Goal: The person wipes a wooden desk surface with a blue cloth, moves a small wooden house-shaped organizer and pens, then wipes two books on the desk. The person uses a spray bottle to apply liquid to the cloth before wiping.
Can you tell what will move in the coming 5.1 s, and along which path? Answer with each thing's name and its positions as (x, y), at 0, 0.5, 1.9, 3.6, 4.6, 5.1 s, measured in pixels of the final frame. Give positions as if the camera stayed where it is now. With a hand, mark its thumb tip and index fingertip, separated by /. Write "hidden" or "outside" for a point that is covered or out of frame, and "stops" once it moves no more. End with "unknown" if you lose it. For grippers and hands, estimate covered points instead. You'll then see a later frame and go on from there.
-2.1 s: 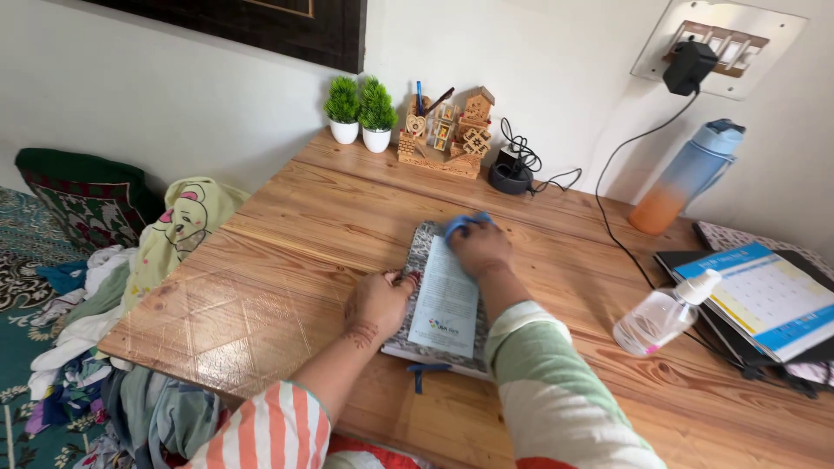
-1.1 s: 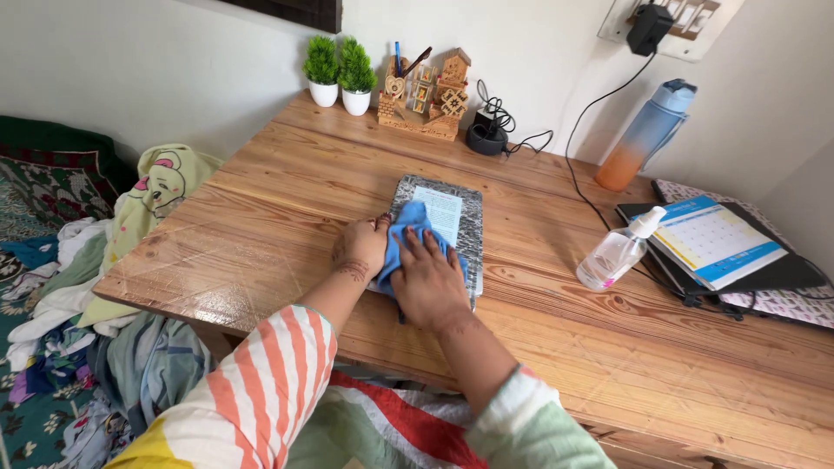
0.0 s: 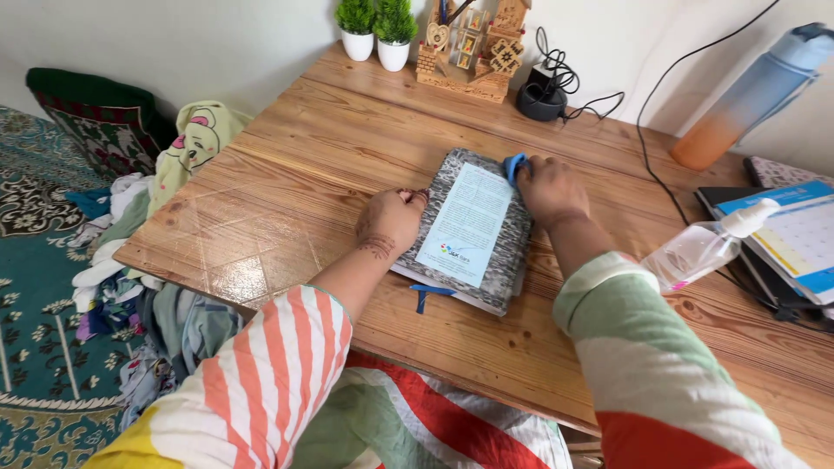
blue cloth: (516, 167) (494, 211) (479, 189) (512, 193) (498, 186) (467, 158)
grey stone-pattern diary: (469, 229) (471, 219) (458, 207) (343, 91) stops
left hand: (423, 194)/(417, 205) (422, 188)/(418, 197) (435, 187)/(419, 206) (389, 111)/(372, 86) unknown
right hand: (520, 169)/(528, 169) (469, 245)/(477, 207) (458, 219)/(466, 185) (499, 217)/(510, 189) (485, 209)/(486, 190) (439, 172)/(455, 150)

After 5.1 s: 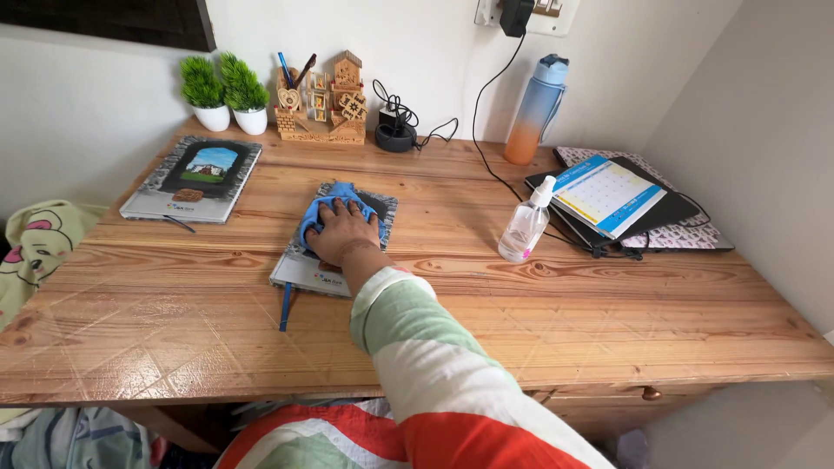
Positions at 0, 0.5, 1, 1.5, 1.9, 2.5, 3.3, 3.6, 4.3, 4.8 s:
blue cloth: (332, 208) (325, 213) (332, 225) (353, 208) (349, 190) (316, 247) (369, 206) (386, 247) (351, 268) (418, 249)
right hand: (309, 227)/(321, 203) (307, 238)/(314, 212) (334, 243)/(330, 230) (336, 231)/(342, 208) (330, 209)/(340, 188) (311, 273)/(305, 252) (377, 211)/(383, 212) (401, 257)/(403, 237) (355, 292)/(348, 265) (433, 244)/(420, 231)

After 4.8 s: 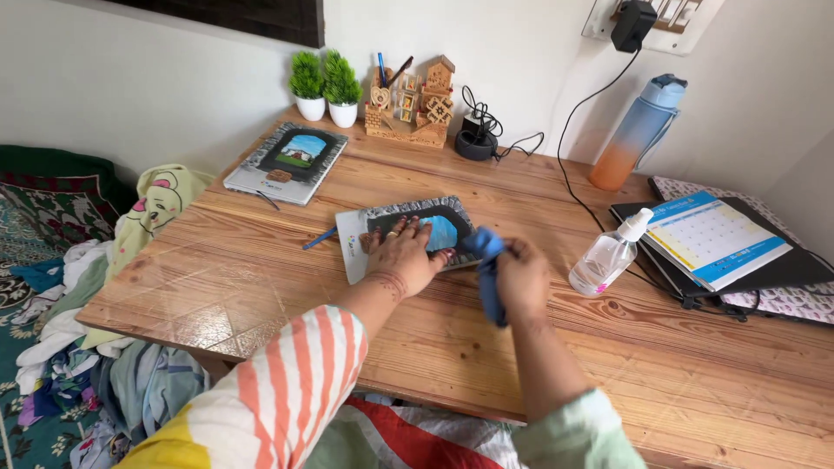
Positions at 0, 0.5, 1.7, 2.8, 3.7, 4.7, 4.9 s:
blue cloth: (487, 267) (457, 215) (406, 292) (368, 282) (385, 278) (378, 221) (385, 256)
grey stone-pattern diary with blue ribbon: (409, 238) (409, 243) (403, 255) (399, 254) stops
left hand: (446, 248)/(428, 226) (448, 271)/(444, 232) (387, 250)/(382, 237) (359, 264)/(354, 239) (350, 270)/(339, 245) stops
right hand: (504, 264)/(492, 248) (459, 207)/(459, 198) (391, 324)/(386, 297) (372, 321)/(374, 304) (378, 294)/(373, 265) (361, 244)/(366, 221) (365, 276)/(375, 246)

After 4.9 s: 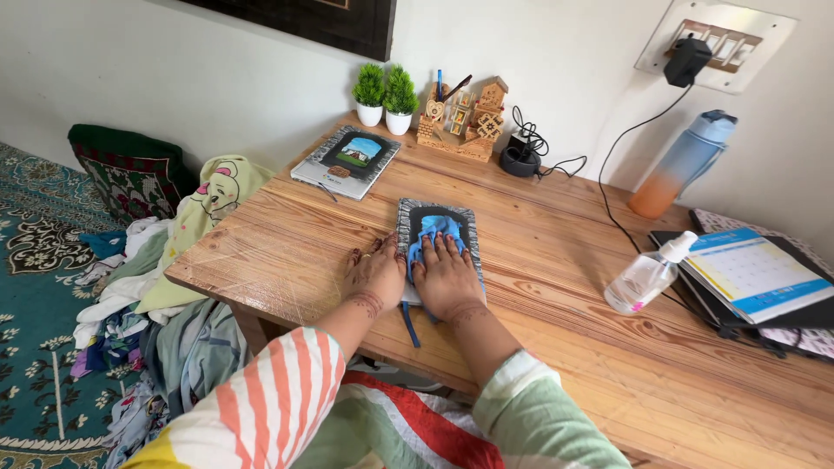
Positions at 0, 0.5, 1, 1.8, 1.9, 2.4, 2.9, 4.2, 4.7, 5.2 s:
blue cloth: (435, 248) (440, 221) (441, 200) (443, 264) (452, 246) (473, 212) (486, 294) (424, 252) (458, 204) (465, 199)
grey stone-pattern diary with blue ribbon: (439, 250) (440, 253) (435, 253) (445, 255) (445, 256) (447, 255) (456, 253) (443, 250) (427, 245) (425, 247)
left hand: (399, 256)/(391, 236) (401, 261)/(394, 238) (403, 260)/(400, 236) (408, 262)/(406, 242) (408, 262)/(409, 237) (405, 258)/(408, 230) (428, 265)/(415, 242) (383, 254)/(373, 269) (380, 255)/(381, 282) (376, 258)/(372, 266)
right hand: (417, 263)/(426, 238) (416, 237)/(429, 218) (421, 205)/(434, 193) (425, 286)/(435, 259) (432, 267)/(441, 243) (457, 223)/(474, 207) (490, 294)/(504, 267) (407, 290)/(399, 286) (442, 216)/(446, 200) (453, 209)/(457, 198)

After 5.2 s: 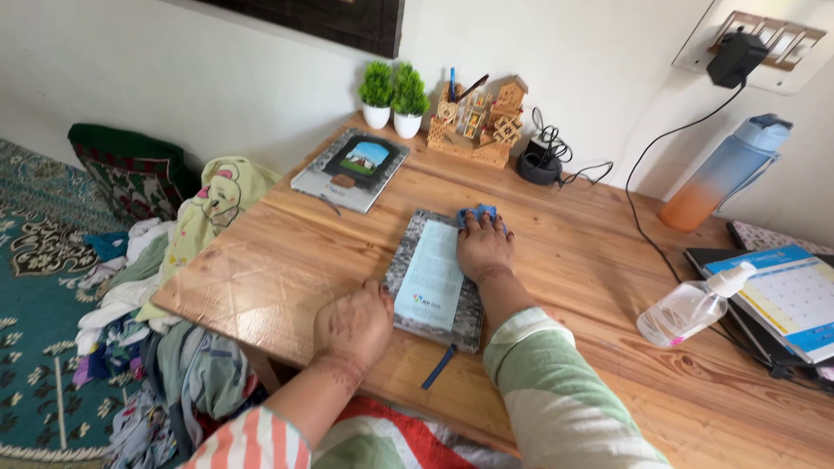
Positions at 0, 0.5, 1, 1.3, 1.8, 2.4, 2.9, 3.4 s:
blue cloth: (478, 216) (409, 262) (411, 237) (442, 205) (470, 212) (469, 263) stops
grey stone-pattern diary with blue ribbon: (434, 279) (446, 274) (444, 267) (429, 275) (425, 276) (439, 265) (369, 126) (354, 159)
left hand: (380, 293)/(375, 298) (374, 294)/(366, 297) (376, 288)/(371, 295) (381, 295)/(369, 303) (376, 304)/(359, 325) (411, 279)/(403, 274) (359, 168)/(370, 141) (361, 195)/(375, 190)
right hand: (464, 227)/(469, 214) (396, 300)/(394, 267) (397, 264)/(397, 237) (427, 221)/(431, 202) (448, 222)/(461, 209) (481, 296)/(469, 276) (480, 285)/(475, 269) (483, 286)/(477, 268)

